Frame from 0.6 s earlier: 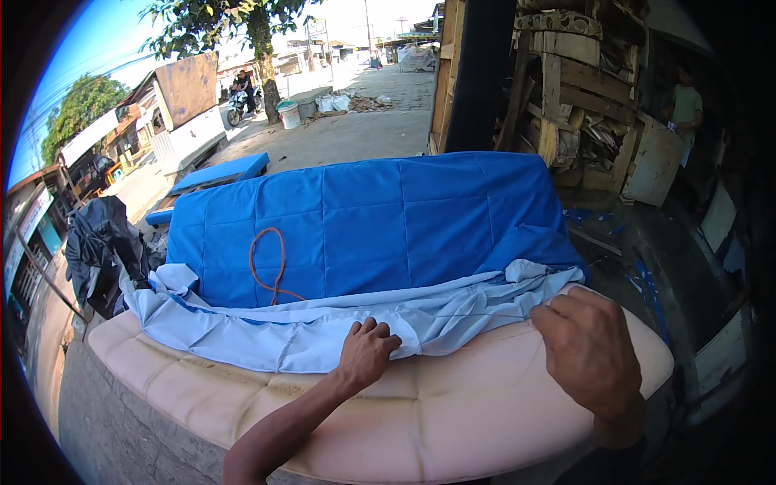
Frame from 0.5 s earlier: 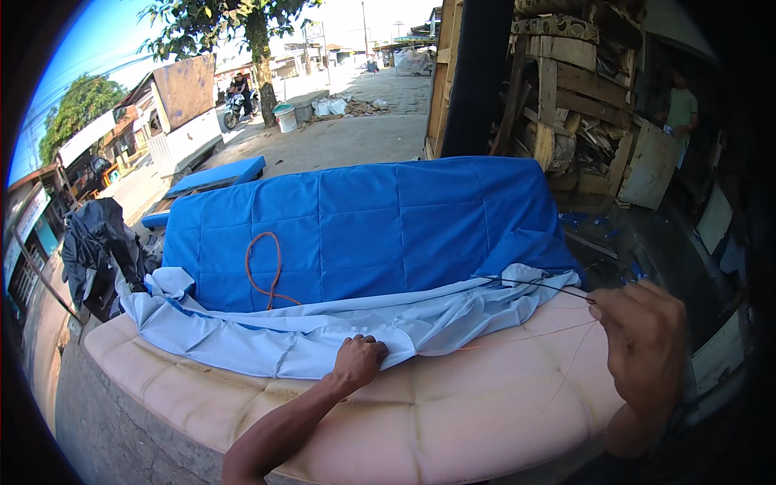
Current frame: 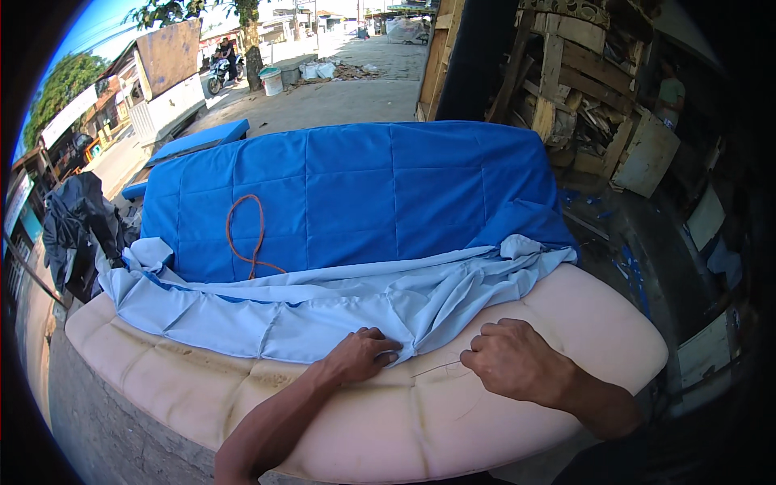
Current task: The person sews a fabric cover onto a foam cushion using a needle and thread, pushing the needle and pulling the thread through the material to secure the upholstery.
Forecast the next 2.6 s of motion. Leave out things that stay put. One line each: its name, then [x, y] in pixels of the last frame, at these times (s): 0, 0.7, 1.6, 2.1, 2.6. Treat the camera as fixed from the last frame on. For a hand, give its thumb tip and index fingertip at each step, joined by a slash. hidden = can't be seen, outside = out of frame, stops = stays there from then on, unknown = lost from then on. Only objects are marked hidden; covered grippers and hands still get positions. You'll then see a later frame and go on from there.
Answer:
long needle with thread: [439, 367] [418, 381] hidden hidden [414, 396]
pink foam cushion: [394, 406] [394, 406] [385, 359] [391, 339] [410, 336]
blue fabric cover with pale underside: [346, 301] [334, 312] [338, 290] [347, 279] [347, 279]
left hand: [391, 358]/[400, 349] [376, 364]/[381, 353] [345, 385]/[380, 353] [347, 362]/[368, 330] [332, 354]/[358, 315]
right hand: [485, 364]/[484, 365] [443, 371]/[451, 372] [417, 314]/[413, 319] [453, 424]/[472, 407] [413, 406]/[416, 429]

